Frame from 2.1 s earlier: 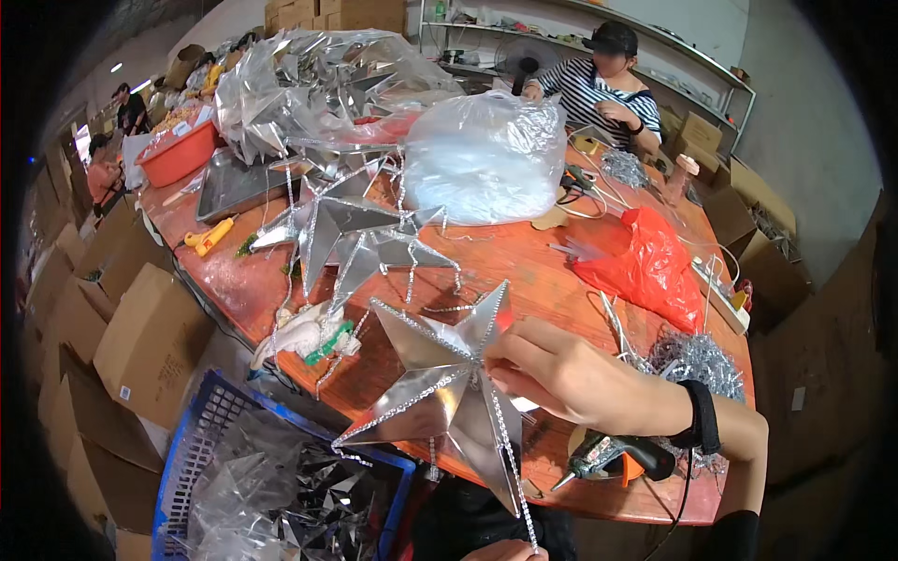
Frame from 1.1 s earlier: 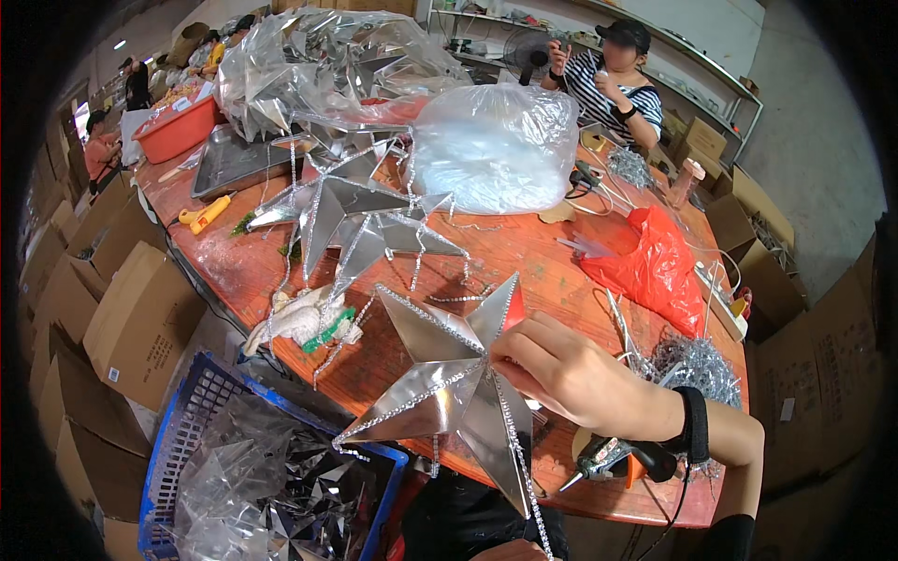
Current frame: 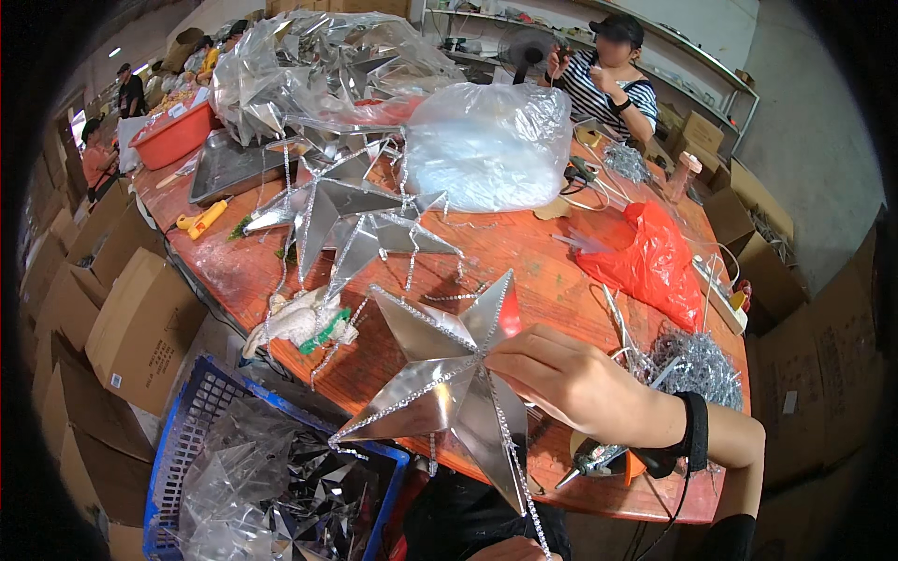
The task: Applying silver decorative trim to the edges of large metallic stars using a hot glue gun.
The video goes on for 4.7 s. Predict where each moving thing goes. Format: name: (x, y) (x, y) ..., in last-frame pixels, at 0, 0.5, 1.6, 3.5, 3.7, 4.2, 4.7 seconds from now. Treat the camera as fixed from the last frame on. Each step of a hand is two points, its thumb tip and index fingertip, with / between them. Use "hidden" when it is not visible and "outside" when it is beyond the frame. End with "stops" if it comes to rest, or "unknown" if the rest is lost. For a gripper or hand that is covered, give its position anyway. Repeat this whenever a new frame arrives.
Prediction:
strand of silver trim: (511, 446) (503, 446) (499, 443) (484, 447) stops
left hand: outside outside outside/(524, 552) outside/(525, 555) outside/(524, 555) outside/(518, 554) (484, 547)/(504, 539)

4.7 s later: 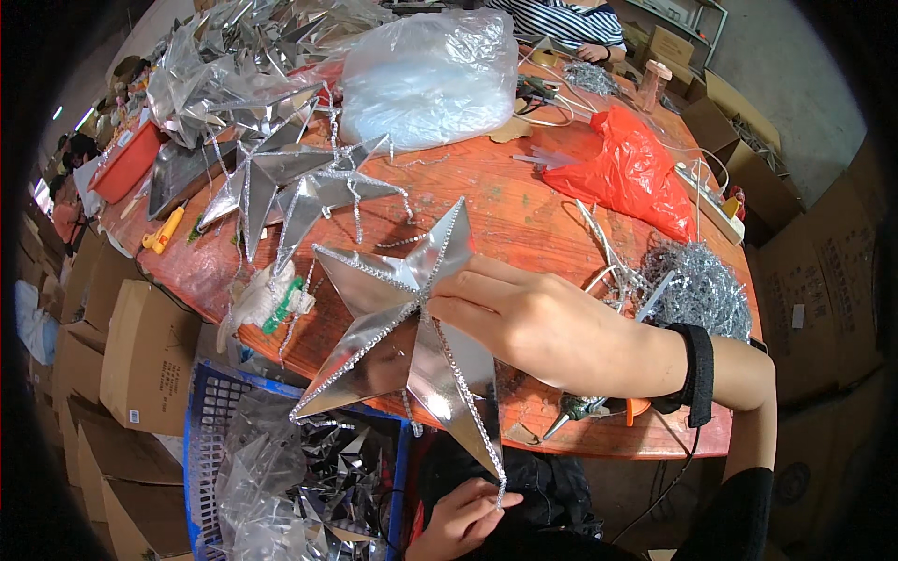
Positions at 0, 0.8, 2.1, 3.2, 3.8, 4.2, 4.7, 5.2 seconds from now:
strand of silver trim: (467, 397) (489, 399) (502, 432) stops
left hand: (491, 505)/(510, 494) (329, 456)/(350, 455) (407, 431)/(433, 519) (395, 418)/(417, 496) (532, 470)/(559, 518) (557, 440)/(568, 506) (563, 444)/(574, 512) (567, 452)/(575, 513)
right hand: (482, 339)/(473, 318) (537, 347)/(522, 301) (580, 540)/(576, 528) outside (685, 518)/(659, 526) (679, 442)/(662, 487) (691, 441)/(675, 486) (703, 451)/(683, 490)

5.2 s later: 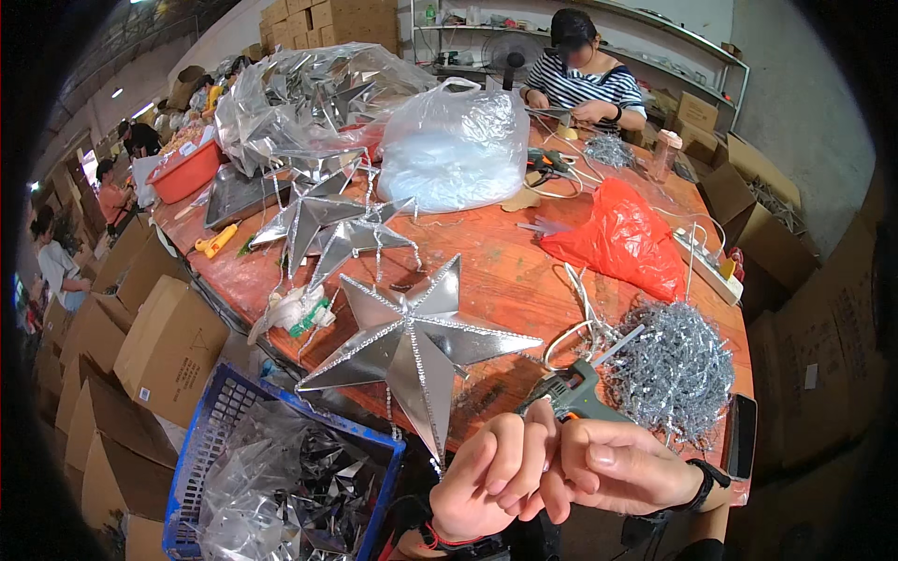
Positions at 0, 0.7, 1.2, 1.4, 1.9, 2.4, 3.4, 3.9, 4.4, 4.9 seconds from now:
left hand: (474, 424)/(482, 486) (450, 464)/(487, 486) (424, 506)/(478, 502) (415, 517)/(471, 505) (429, 486)/(486, 476) (398, 488)/(464, 483) (421, 443)/(454, 478) (431, 447)/(459, 485) (406, 486)/(454, 504) (344, 522)/(428, 524)
right hand: (595, 446)/(584, 487) (611, 443)/(585, 487) (625, 444)/(596, 496) (626, 441)/(589, 495) (658, 461)/(626, 509) (637, 421)/(616, 477) (591, 448)/(583, 498) (583, 440)/(580, 490) (594, 438)/(594, 494) (607, 427)/(605, 492)

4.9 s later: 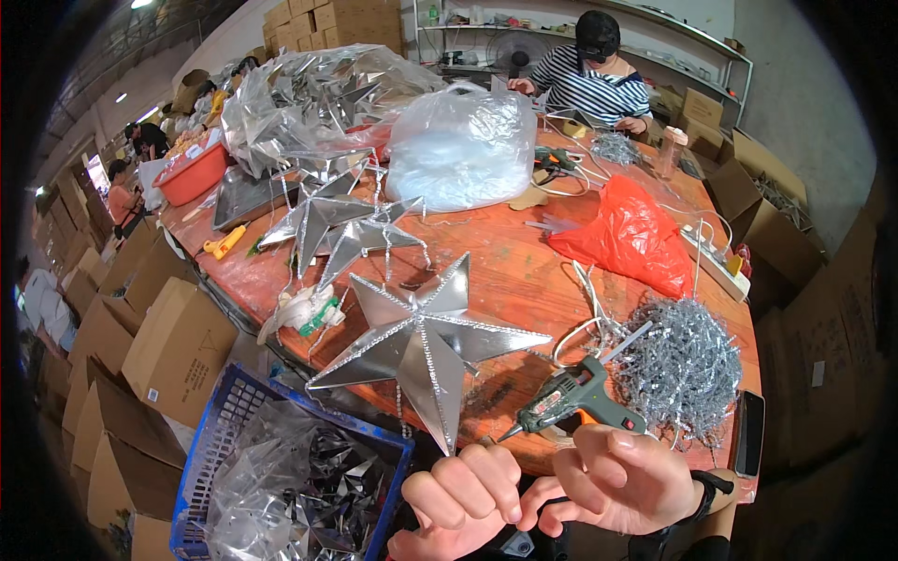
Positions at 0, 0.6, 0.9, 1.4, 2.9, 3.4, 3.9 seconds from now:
left hand: (353, 519)/(436, 520) (413, 560)/(451, 542) (405, 500)/(434, 497) (482, 461)/(437, 455) (279, 439)/(275, 412) (236, 428)/(210, 405) (327, 427)/(355, 446)
right hand: (613, 421)/(612, 486) (630, 423)/(622, 491) (583, 536)/(599, 521) (554, 512)/(544, 506) (641, 375)/(566, 418) (624, 376)/(622, 434) outside

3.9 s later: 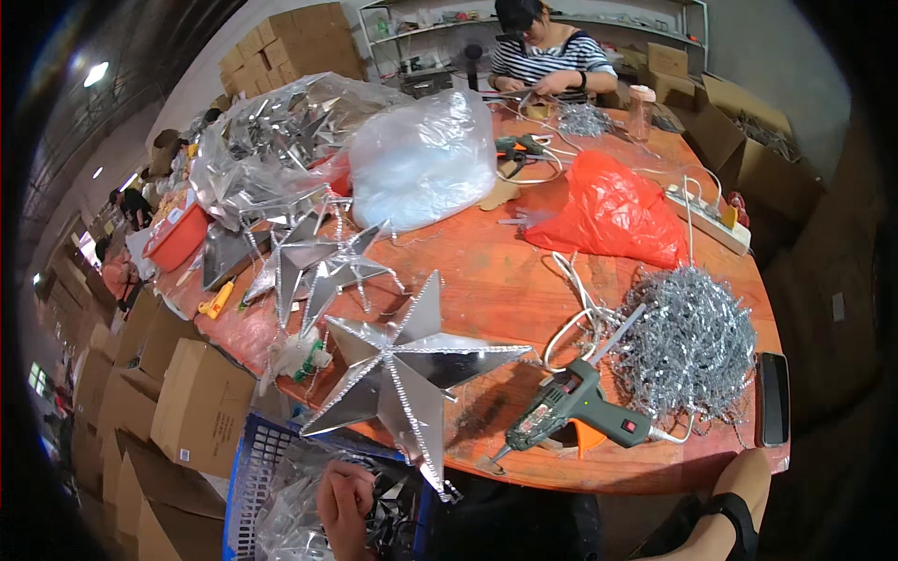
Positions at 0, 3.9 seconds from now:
left hand: (327, 470)/(359, 483) (213, 368)/(209, 342)
right hand: outside (693, 465)/(680, 422)

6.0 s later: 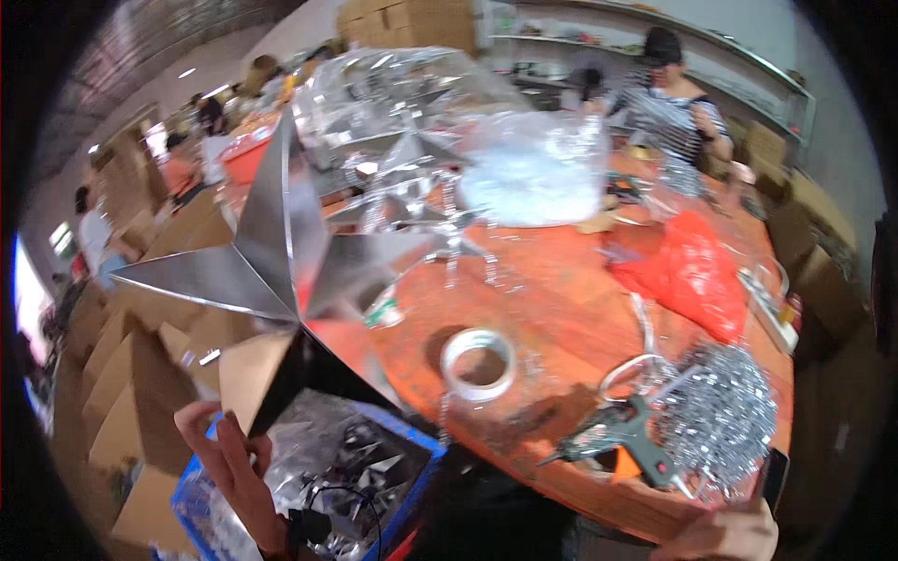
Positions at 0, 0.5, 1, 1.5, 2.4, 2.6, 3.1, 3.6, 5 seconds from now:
plain silver star: (297, 311) (465, 313) (476, 332) (489, 352) (522, 385) (524, 388) (522, 377) (507, 362) (485, 354)
dark green hot glue gun: (617, 432) (619, 440) (624, 447) (634, 373) (604, 369) (604, 369) (615, 373) (635, 447) (639, 486)
left hand: (217, 419)/(212, 410) (383, 394)/(389, 397) (392, 403)/(399, 397) (483, 431)/(457, 390) (460, 414)/(458, 387) (460, 421)/(460, 396) (468, 415)/(474, 390) (453, 399)/(442, 380) (406, 369)/(406, 375)
right hand: outside (662, 484)/(673, 478) (639, 483)/(656, 449) (618, 426)/(637, 390) (603, 407)/(618, 387) (603, 406)/(617, 384) (614, 420)/(627, 384) (636, 489)/(650, 447) (641, 525)/(652, 505)

